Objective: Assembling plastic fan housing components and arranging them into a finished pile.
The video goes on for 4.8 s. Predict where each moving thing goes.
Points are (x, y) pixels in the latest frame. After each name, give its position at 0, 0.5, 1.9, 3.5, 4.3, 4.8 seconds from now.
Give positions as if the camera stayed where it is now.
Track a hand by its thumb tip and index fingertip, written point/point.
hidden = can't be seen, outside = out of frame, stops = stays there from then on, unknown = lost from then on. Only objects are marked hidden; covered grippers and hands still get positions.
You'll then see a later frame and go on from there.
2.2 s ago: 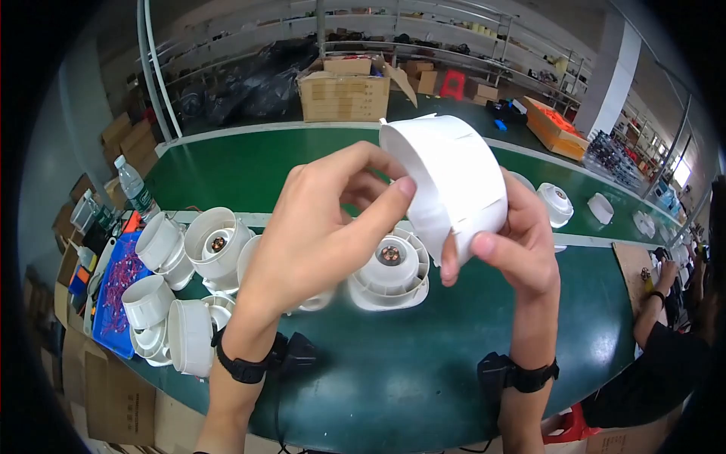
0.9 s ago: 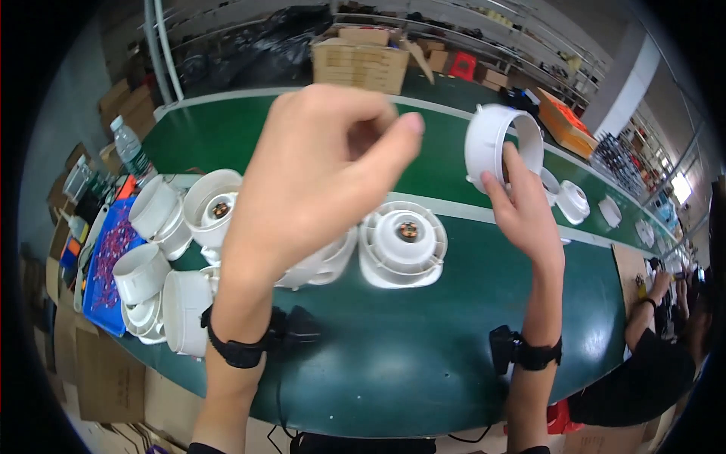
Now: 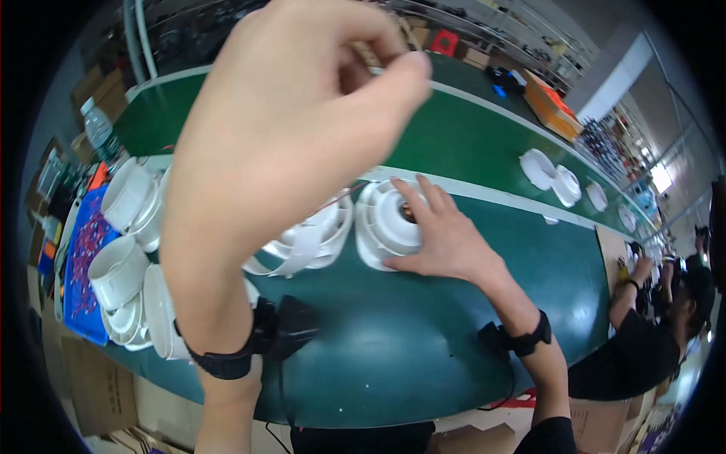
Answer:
white fan base with motor: (391, 225) (449, 171) hidden hidden hidden hidden
white plastic housing ring: (289, 247) hidden (441, 176) (528, 135) (536, 121) (546, 124)
left hand: (421, 70)/(390, 87) (443, 42)/(401, 63) (420, 98)/(393, 96) (521, 149)/(586, 95) (533, 187)/(540, 41) (557, 123)/(535, 32)
right hand: (393, 259)/(400, 178) (445, 156)/(462, 116) (470, 154)/(444, 125) (543, 148)/(515, 115) (609, 144)/(532, 120) (588, 163)/(538, 138)

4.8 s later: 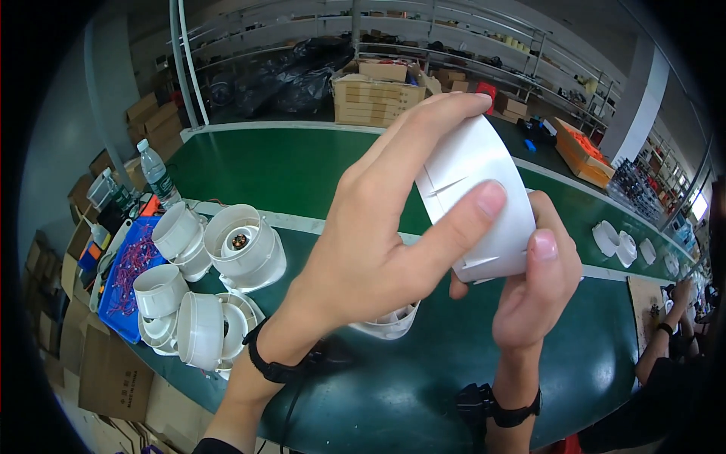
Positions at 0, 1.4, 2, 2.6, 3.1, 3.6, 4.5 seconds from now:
white plastic housing ring: (476, 199) (477, 202) (482, 202) (474, 195) (474, 193) (494, 221) hidden
left hand: (479, 197)/(469, 102) (452, 224)/(465, 108) (452, 193)/(460, 113) (461, 200)/(459, 113) (396, 166)/(400, 130) (425, 203)/(428, 195) (397, 177)/(391, 169)
right hand: (525, 230)/(483, 210) (486, 245)/(481, 228) (520, 224)/(488, 201) (555, 176)/(487, 169) (550, 211)/(493, 138) (559, 176)/(508, 140) (403, 220)/(401, 207)

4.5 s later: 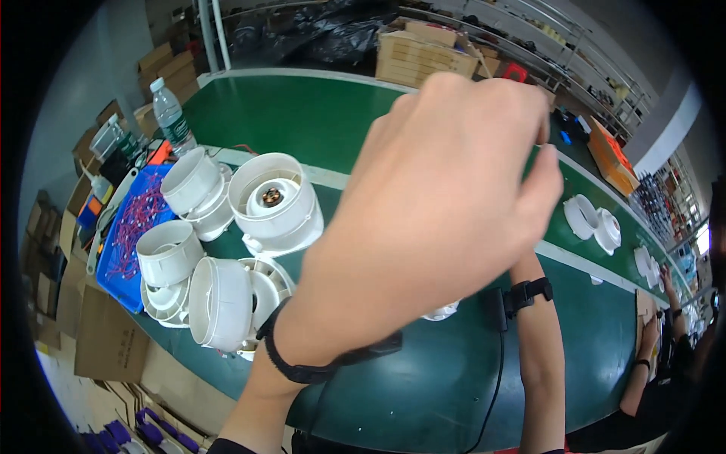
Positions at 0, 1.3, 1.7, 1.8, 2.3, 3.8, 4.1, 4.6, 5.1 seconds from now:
white plastic housing ring: (270, 195) (270, 195) (270, 195) (270, 195) (298, 199) (575, 223) (591, 237) (597, 206) (593, 232)
left hand: (524, 159)/(509, 147) (486, 228)/(462, 208) (549, 271)/(535, 249) (557, 303)/(555, 281) (548, 314)/(543, 303) (596, 263)/(588, 133) (606, 274)/(597, 140) (539, 187)/(551, 107) (591, 215)/(593, 115)
right hand: (448, 192)/(446, 178) (512, 192)/(535, 161) (520, 220)/(523, 198) (411, 192)/(400, 170) (309, 240)/(310, 222) (538, 311)/(539, 282) (540, 335)/(552, 246) (654, 194)/(641, 198) (632, 185)/(600, 164)

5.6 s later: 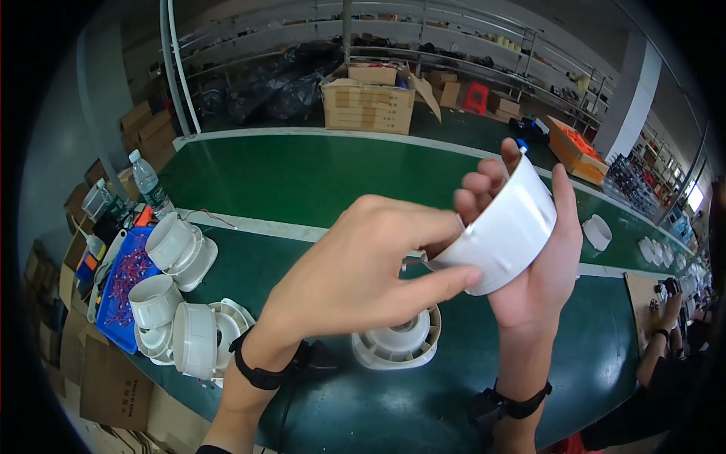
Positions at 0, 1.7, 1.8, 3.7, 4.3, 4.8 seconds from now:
white plastic housing ring: (499, 227) (462, 186) (452, 184) (390, 181) (492, 191) (446, 191)
left hand: (468, 274)/(444, 254) (463, 265)/(455, 157) (455, 265)/(440, 149) (352, 175)/(351, 154) (481, 241)/(434, 242) (417, 198)/(414, 177)
right hand: (556, 167)/(505, 140) (453, 206)/(444, 180) (450, 204)/(439, 179) (399, 227)/(389, 207) (547, 162)/(531, 183) (466, 211)/(466, 204)

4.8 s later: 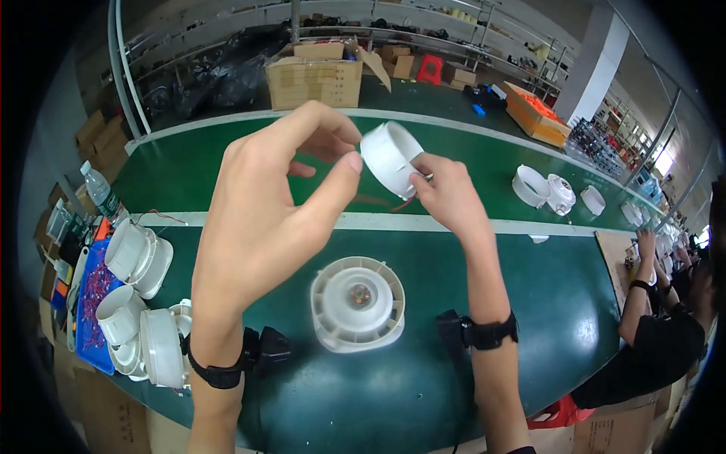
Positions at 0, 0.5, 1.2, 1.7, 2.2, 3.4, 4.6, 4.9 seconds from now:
white plastic housing ring: (394, 159) (484, 180) stops
white fan base with motor: (357, 304) (357, 304) (423, 252) (484, 193) (489, 177) stops
white plastic housing ring: (162, 347) (162, 347) (162, 347) (162, 347) (162, 347) (391, 275) (430, 231) (439, 233)
left hand: (350, 163)/(347, 142) (352, 161)/(348, 147) (317, 152)/(320, 144) (311, 158)/(312, 158) (543, 320)/(532, 309) (486, 437)/(474, 411) (437, 208)/(440, 157) (439, 215)/(447, 168)
right hand: (417, 177)/(417, 171) (373, 238)/(365, 187) (407, 277)/(416, 193) (437, 168)/(453, 130) (229, 317)/(178, 298) (408, 319)/(410, 311) (459, 299)/(454, 290) (465, 283)/(457, 274)

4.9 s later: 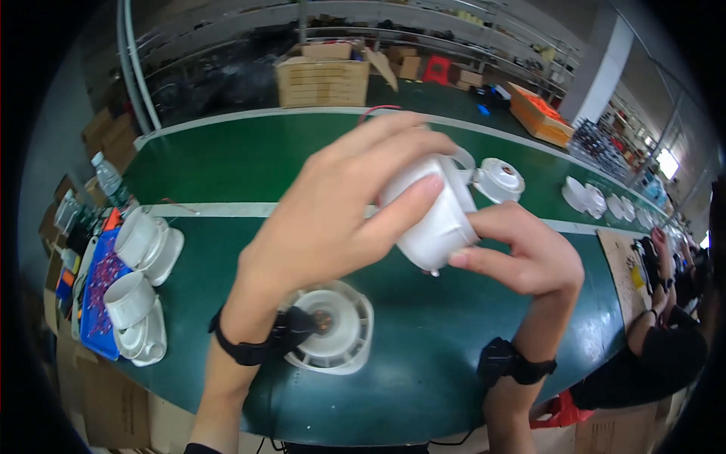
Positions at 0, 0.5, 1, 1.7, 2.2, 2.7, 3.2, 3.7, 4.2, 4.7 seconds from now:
white plastic housing ring: (431, 213) (420, 211) (427, 178) (404, 195) (389, 167) (392, 192) (384, 206) (379, 172) (361, 192) (345, 193)
left hand: (429, 194)/(436, 153) (384, 154)/(375, 144) (387, 168)/(424, 118) (369, 152)/(405, 106) (352, 139)/(349, 121) (383, 164)/(418, 119) (368, 156)/(410, 129) (330, 136)/(332, 115) (308, 120)/(313, 110) (262, 258)/(254, 222)
right hand: (455, 259)/(449, 252) (456, 212)/(447, 219) (472, 144)/(442, 162) (430, 191)/(418, 204) (439, 242)/(414, 185) (412, 196)/(387, 187) (425, 169)/(396, 199) (418, 224)/(399, 185) (383, 203)/(372, 192) (326, 241)/(316, 209)

